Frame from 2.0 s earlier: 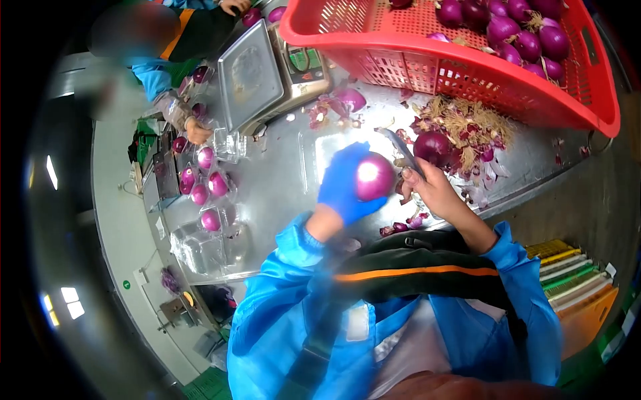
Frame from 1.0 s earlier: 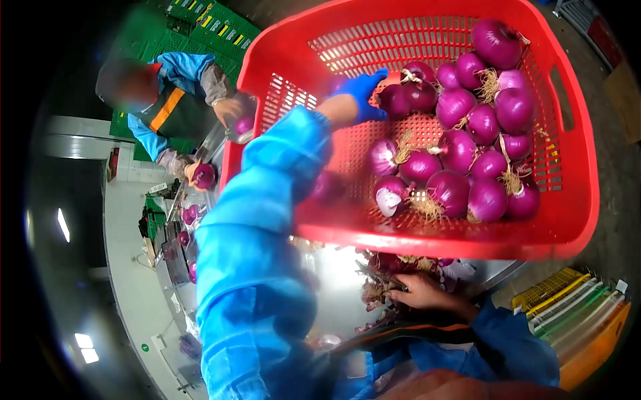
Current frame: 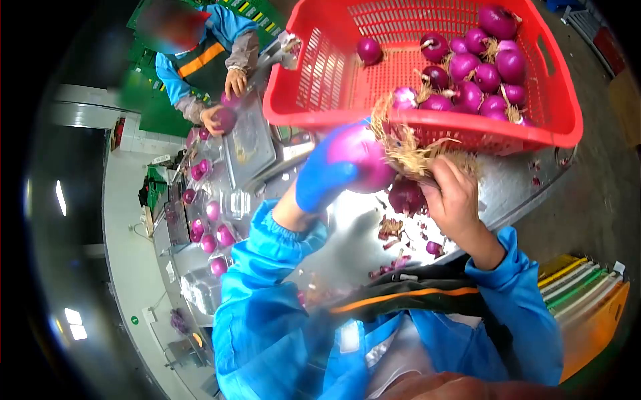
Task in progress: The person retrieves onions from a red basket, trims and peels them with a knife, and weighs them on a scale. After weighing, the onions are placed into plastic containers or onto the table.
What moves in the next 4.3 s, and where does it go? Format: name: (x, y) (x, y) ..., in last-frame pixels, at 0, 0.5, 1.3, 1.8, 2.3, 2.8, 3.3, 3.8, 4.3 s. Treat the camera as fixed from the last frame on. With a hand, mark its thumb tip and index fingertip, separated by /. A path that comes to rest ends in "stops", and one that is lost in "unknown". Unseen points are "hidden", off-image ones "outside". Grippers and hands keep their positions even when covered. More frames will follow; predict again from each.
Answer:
curved knife: (425, 174) (408, 199) (402, 204) (385, 225) (396, 214) (397, 208) (409, 188) (369, 194) (323, 195)
red onion: (363, 160) (365, 237) (373, 220) (367, 234) (366, 225) (357, 218) (349, 215) (342, 216) (302, 205)
left hand: (352, 168)/(377, 125) (354, 239)/(374, 204) (385, 246)/(364, 188) (371, 248)/(367, 206) (376, 239)/(358, 196) (378, 238)/(344, 193) (365, 231)/(341, 192) (313, 214)/(298, 195) (321, 237)/(322, 224)
right hand: (422, 184)/(424, 166) (426, 206)/(422, 190) (403, 204)/(387, 199) (405, 220)/(390, 205) (389, 223)/(391, 205) (405, 221)/(401, 201) (388, 211)/(385, 203) (355, 212)/(358, 198) (316, 216)/(318, 188)

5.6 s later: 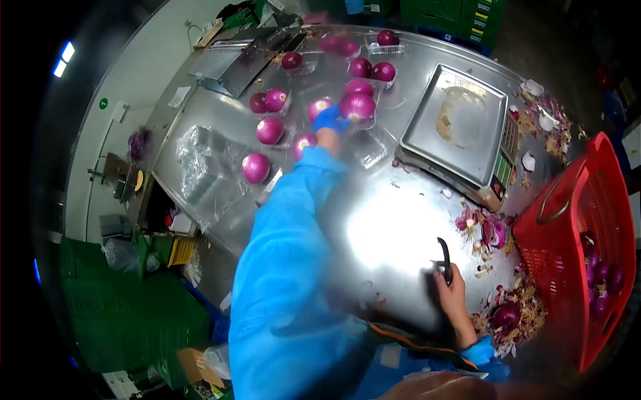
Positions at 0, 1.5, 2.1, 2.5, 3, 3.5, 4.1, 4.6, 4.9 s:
curved knife: (447, 263) (459, 296) (475, 311) (488, 318) (507, 328) (523, 333) (570, 349) (535, 340) (540, 350)
peeled red onion: (358, 108) (358, 86) stops
red onion: (359, 91) (348, 74) stops
red onion with pale end: (570, 265) (570, 265) (570, 265) (570, 265) (570, 265) (551, 256) (588, 329) (528, 353) (532, 347)
clear plastic tray: (359, 104) (355, 86) stops
clear plastic tray: hidden (425, 216) (430, 214) (460, 285) (467, 290) stops
clear plastic tray stack: (370, 148) (433, 212) (415, 195) (428, 217) stops
left hand: (349, 114)/(341, 111) (432, 248)/(423, 237) (427, 230)/(418, 227) (465, 307)/(458, 301) (605, 286)/(610, 277) (547, 262)/(553, 255) (580, 346)/(603, 305) (524, 371)/(543, 331) (544, 353)/(544, 323)
right hand: (437, 273)/(440, 268) (454, 307)/(453, 303) (468, 322)/(467, 317) (482, 327)/(479, 323) (503, 338)/(504, 330) (521, 336)/(524, 326) (566, 354)/(577, 347) (535, 346)/(544, 338) (529, 361)/(540, 341)

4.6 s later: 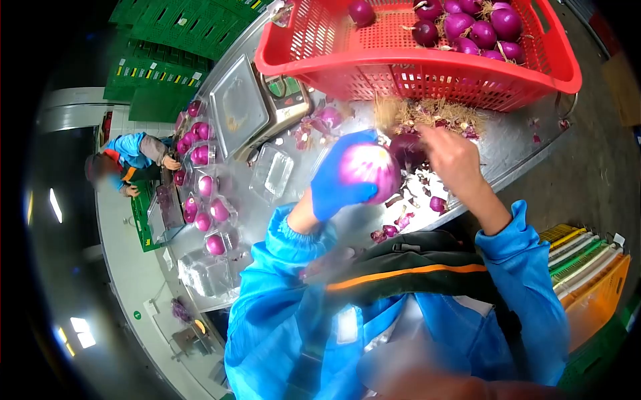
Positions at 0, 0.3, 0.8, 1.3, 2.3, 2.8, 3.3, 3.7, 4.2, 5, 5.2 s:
curved knife: (413, 142) (416, 145) (401, 169) (411, 158) (408, 150) (408, 157) (426, 141) (441, 128) (419, 104) (413, 153) (395, 163)
red onion with pale end: (369, 173) (372, 162) (375, 163) (376, 162) (378, 167) (330, 167) stops
dark red onion: (425, 33) (425, 33) (425, 33) (425, 33) (425, 33) (425, 33) (428, 29) (416, 11) (396, 103) (365, 169) (370, 162)
left hand: (373, 195)/(367, 137) (358, 158)/(370, 127) (382, 177)/(365, 137) (389, 179)/(360, 138) (397, 191)/(363, 139) (336, 160)/(326, 136) (435, 36)/(428, 13) (430, 13)/(419, 1) (391, 99)/(402, 78) (364, 179)/(365, 137) (388, 182)/(359, 134)
right hand: (431, 143)/(422, 128) (409, 170)/(408, 138) (416, 171)/(410, 149) (406, 172)/(405, 151) (390, 165)/(393, 153) (406, 165)/(407, 153) (420, 143)/(415, 135) (444, 133)/(441, 127) (442, 111)/(437, 89) (433, 166)/(426, 142) (418, 173)/(410, 149)

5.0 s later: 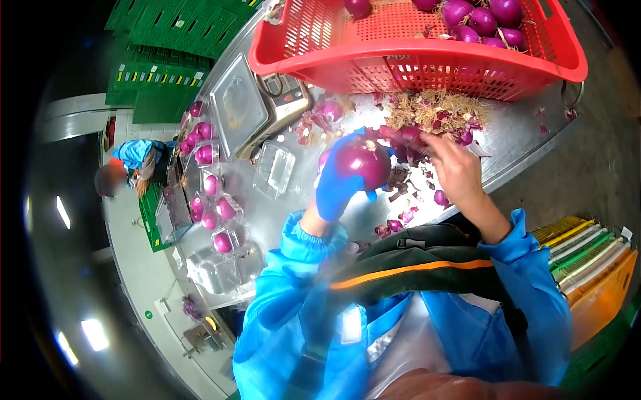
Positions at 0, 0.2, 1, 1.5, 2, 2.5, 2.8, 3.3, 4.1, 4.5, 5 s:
curved knife: (413, 147) (394, 158) (422, 137) (409, 172) (384, 159) (411, 137) (409, 132) (387, 157) (390, 149) (427, 134) (391, 142)
dark red onion: (363, 165) (368, 157) (354, 152) (372, 151) (373, 173) (377, 157) (384, 153) (377, 164) (371, 151) (364, 154) (375, 171)
left hand: (360, 177)/(362, 133) (386, 178)/(355, 129) (371, 170)/(338, 126) (389, 171)/(362, 123) (341, 168)/(377, 149) (350, 153)/(387, 140) (390, 178)/(370, 123) (387, 181)/(367, 141) (392, 168)/(354, 128) (387, 172)/(344, 134) (337, 170)/(333, 149)
right hand: (433, 160)/(425, 135) (418, 168)/(408, 143) (435, 148)/(429, 131) (391, 175)/(398, 169) (411, 157)/(397, 140) (402, 157)/(400, 125) (411, 139)/(396, 153) (411, 155)/(395, 138) (405, 157)/(402, 136) (412, 156)/(410, 140) (378, 171)/(382, 150)

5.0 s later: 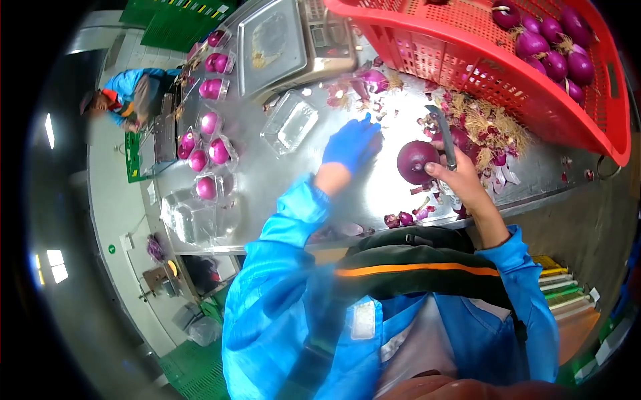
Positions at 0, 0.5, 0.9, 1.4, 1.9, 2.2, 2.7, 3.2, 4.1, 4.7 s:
curved knife: (447, 140) (381, 146) (375, 150) (386, 137) (411, 146) (421, 149) (427, 148) (426, 152) (373, 142) (348, 142)
red onion with pale end: (369, 142) (337, 161) (338, 162) (333, 162) (336, 153) (334, 154) (333, 149) (341, 166) (302, 163) (253, 122)
dark red onion: (418, 162) (357, 139) (360, 144) (359, 145) (364, 137) (361, 142) (361, 140) (370, 164) (319, 140) (241, 109)
clear plastic tray: (363, 162) (343, 156) (346, 158) (343, 159) (350, 149) (347, 152) (348, 149) (357, 169) (309, 156) (249, 117)
left hand: (372, 147)/(376, 123) (320, 154)/(318, 141) (327, 149)/(332, 139) (347, 183)/(346, 168) (359, 162)/(355, 155) (365, 174)/(362, 156) (355, 166)/(352, 152) (366, 200)/(363, 182) (278, 152)/(287, 147) (255, 134)/(242, 131)
right hand: (427, 165)/(430, 143) (375, 149)/(378, 131) (374, 157)/(369, 134) (377, 154)/(378, 152) (397, 164)/(396, 164) (411, 168)/(410, 169) (416, 168)/(413, 168) (414, 168)/(412, 170) (354, 149)/(362, 141) (339, 157)/(344, 157)

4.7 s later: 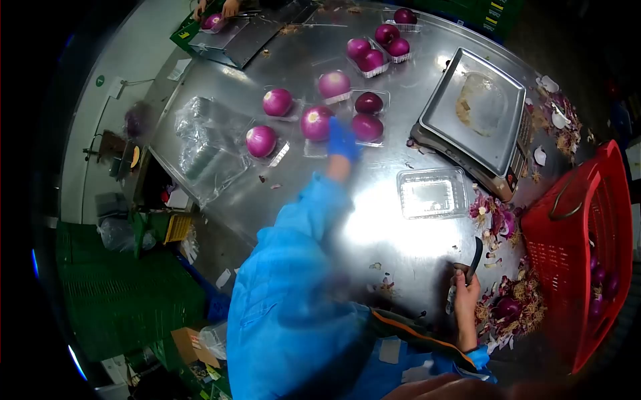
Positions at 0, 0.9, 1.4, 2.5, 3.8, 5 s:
curved knife: (473, 266) (466, 262) (473, 276) (496, 304) (518, 318) (530, 345)
red onion with pale end: (367, 127) (343, 89) stops
dark red onion: (369, 104) (348, 69) stops
large red onion: hidden hidden hidden hidden (585, 241) (537, 351)
clear plastic tray: (368, 119) (345, 83) stops
clear plastic tray stack: (431, 193) (431, 193) (422, 189) (433, 185) (413, 185) (413, 185)
left hand: (356, 139)/(348, 122) (358, 98)/(350, 69) (422, 220)/(419, 214) (471, 237)/(468, 233) (583, 253)/(586, 239) (524, 366)/(553, 331)
right hand: (458, 271)/(454, 270) (454, 269)/(450, 270) (460, 285)/(457, 283) (489, 313)/(486, 307) (517, 327)/(515, 322) (521, 354)/(538, 347)

